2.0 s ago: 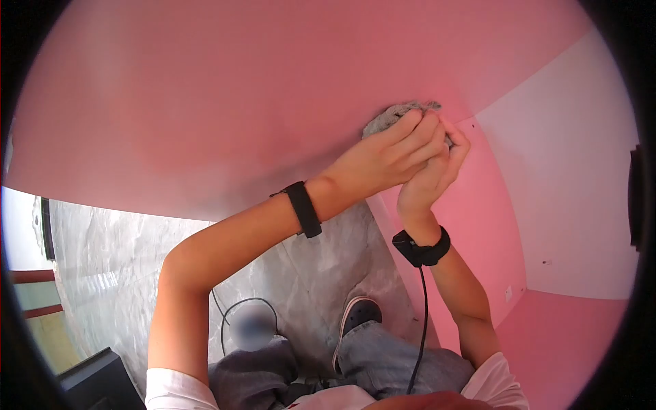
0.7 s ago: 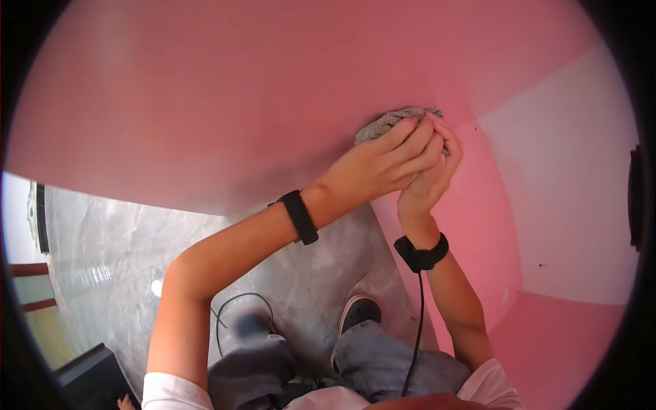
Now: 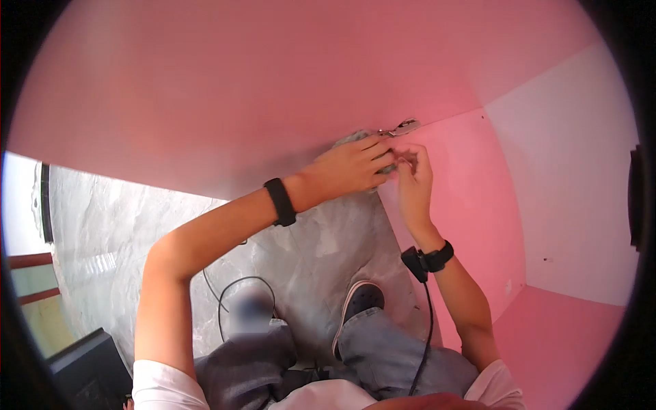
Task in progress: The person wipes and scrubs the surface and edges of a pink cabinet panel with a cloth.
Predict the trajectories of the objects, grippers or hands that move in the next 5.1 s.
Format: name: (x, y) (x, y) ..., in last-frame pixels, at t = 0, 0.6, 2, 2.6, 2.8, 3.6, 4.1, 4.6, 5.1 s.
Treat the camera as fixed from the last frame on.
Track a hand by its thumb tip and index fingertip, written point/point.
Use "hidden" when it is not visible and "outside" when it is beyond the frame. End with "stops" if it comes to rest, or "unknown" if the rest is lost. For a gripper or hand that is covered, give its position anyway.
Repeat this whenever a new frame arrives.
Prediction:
gray cleaning cloth: (364, 143) (435, 153) (259, 169) (427, 153) (387, 187) (341, 148) (439, 159) (337, 152) (439, 172)
left hand: (368, 173)/(375, 167) (407, 184)/(424, 188) (240, 186)/(251, 136) (394, 176)/(430, 142) (357, 216)/(387, 176) (313, 182)/(334, 130) (412, 176)/(439, 143) (319, 197)/(332, 143) (393, 198)/(419, 164)
right hand: (411, 153)/(405, 145) (458, 135)/(414, 122) (278, 118)/(233, 136) (451, 138)/(421, 130) (414, 162)/(373, 164) (337, 169)/(337, 112) (453, 132)/(437, 132) (350, 183)/(329, 120) (456, 146)/(437, 139)

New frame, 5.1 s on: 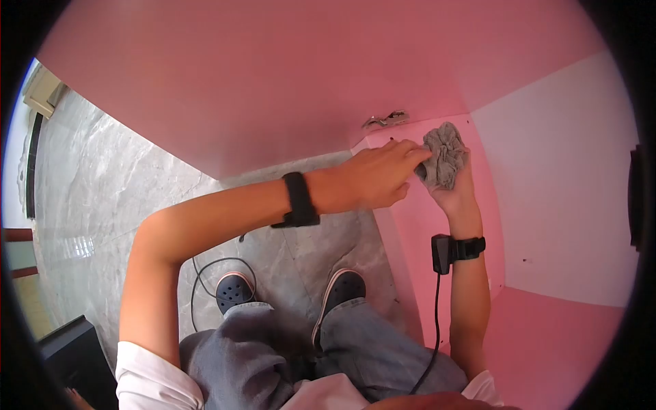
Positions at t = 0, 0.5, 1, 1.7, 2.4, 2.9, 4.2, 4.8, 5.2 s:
gray cleaning cloth: (443, 156) (338, 164) (324, 122) (379, 161) (100, 140) (165, 130) (239, 91) (284, 171) (345, 135)
left hand: (399, 177)/(427, 144) (300, 213)/(273, 155) (256, 209)/(262, 174) (330, 213)/(318, 153) (127, 151)/(85, 124) (193, 134)/(193, 117) (257, 98)/(277, 78) (277, 202)/(304, 151) (333, 213)/(362, 123)
right hand: (459, 134)/(440, 126) (354, 106)/(312, 121) (336, 127)/(321, 87) (410, 124)/(378, 123) (143, 214)/(165, 117) (204, 201)/(207, 133) (271, 153)/(286, 102) (336, 147)/(309, 155) (373, 142)/(342, 134)

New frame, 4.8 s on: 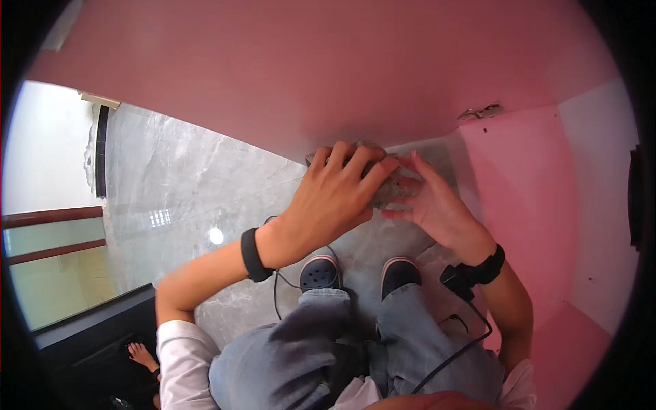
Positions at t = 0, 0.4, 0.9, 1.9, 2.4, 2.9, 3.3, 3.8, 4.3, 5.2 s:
gray cleaning cloth: (369, 172) (425, 149) (400, 110) (426, 189) (440, 105) (434, 141) (467, 147) (477, 124) (447, 143) (478, 134)
left hand: (362, 199)/(388, 156) (409, 218)/(438, 147) (372, 159)/(426, 126) (398, 230)/(428, 197) (415, 165)/(469, 131) (412, 172)/(450, 147) (436, 211)/(480, 186) (447, 183)/(473, 163) (435, 187)/(456, 170) (465, 164)/(484, 149)
right hand: (417, 153)/(392, 156) (449, 156)/(422, 143) (445, 96)/(398, 91) (439, 166)/(414, 168) (478, 83)/(445, 81) (457, 123)/(436, 124) (502, 134)/(472, 127) (502, 120)/(474, 111) (480, 137)/(456, 136) (492, 130)/(477, 129)

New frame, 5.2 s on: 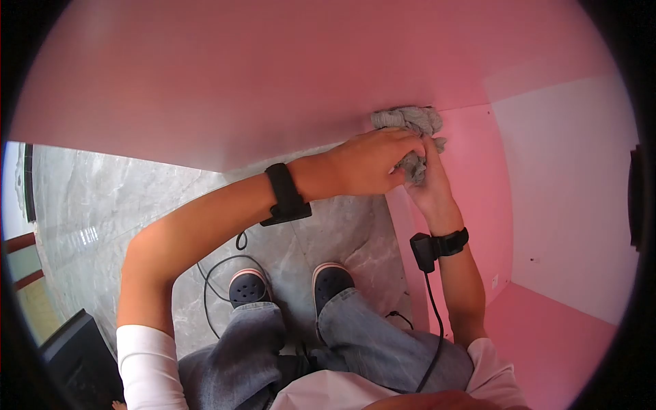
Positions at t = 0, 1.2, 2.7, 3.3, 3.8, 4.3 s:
gray cleaning cloth: (412, 135) (362, 159) (183, 170) (87, 216) (178, 170) (157, 199)
left hand: (398, 169)/(419, 152) (310, 176)/(306, 147) (141, 163)/(158, 146) (45, 187)/(53, 160) (142, 122)/(163, 144) (119, 161)/(148, 157)
right hand: (426, 131)/(409, 129) (393, 135)/(367, 129) (165, 143)/(170, 138) (49, 129)/(78, 150) (160, 104)/(163, 110) (125, 130)/(132, 132)

